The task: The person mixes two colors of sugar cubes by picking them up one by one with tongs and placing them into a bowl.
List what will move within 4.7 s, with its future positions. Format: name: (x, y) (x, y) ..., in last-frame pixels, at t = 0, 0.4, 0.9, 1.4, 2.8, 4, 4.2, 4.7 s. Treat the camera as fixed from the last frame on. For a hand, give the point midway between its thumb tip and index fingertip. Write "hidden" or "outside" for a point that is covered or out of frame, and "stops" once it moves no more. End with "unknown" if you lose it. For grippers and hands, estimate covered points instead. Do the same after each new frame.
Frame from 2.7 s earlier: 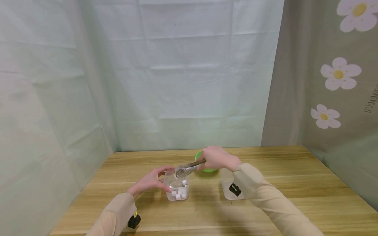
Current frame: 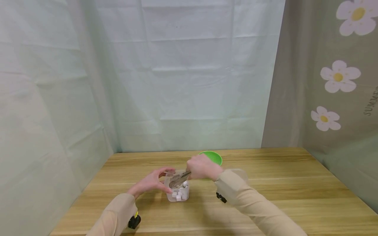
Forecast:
metal tongs: (184, 176) (181, 178) (182, 179) (188, 174) (224, 156) (220, 156) (214, 157) hidden
white sugar cube: hidden hidden hidden (173, 182) (206, 158) (205, 168) (205, 168) hidden
right hand: (184, 179) (182, 179) (183, 179) (188, 176) (220, 158) (216, 158) (210, 160) unknown

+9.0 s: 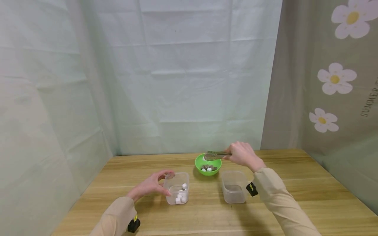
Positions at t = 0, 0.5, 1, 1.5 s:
metal tongs: (221, 155) (220, 155) (208, 162) (194, 171)
right hand: (218, 159) (217, 158) (205, 165) (197, 173)

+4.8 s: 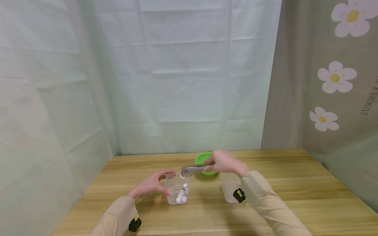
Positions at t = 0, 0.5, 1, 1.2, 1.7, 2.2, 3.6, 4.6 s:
metal tongs: (199, 167) (215, 158) (220, 157) (220, 157) (217, 157) (201, 166) (186, 182) (185, 180)
white sugar cube: (182, 176) (198, 163) (205, 164) stops
right hand: (197, 171) (212, 160) (216, 160) (216, 160) (212, 161) (202, 171) (187, 182) (185, 178)

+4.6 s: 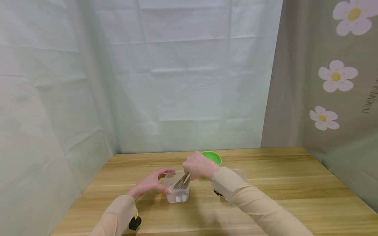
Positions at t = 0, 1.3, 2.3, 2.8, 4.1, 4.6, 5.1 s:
metal tongs: (185, 179) (185, 177) (192, 172) (206, 159) (222, 155) (212, 156) (198, 166)
white sugar cube: hidden hidden (176, 177) (188, 163) (206, 166) (206, 166) hidden
right hand: (184, 177) (185, 177) (190, 172) (203, 162) (217, 158) (210, 160) (198, 169)

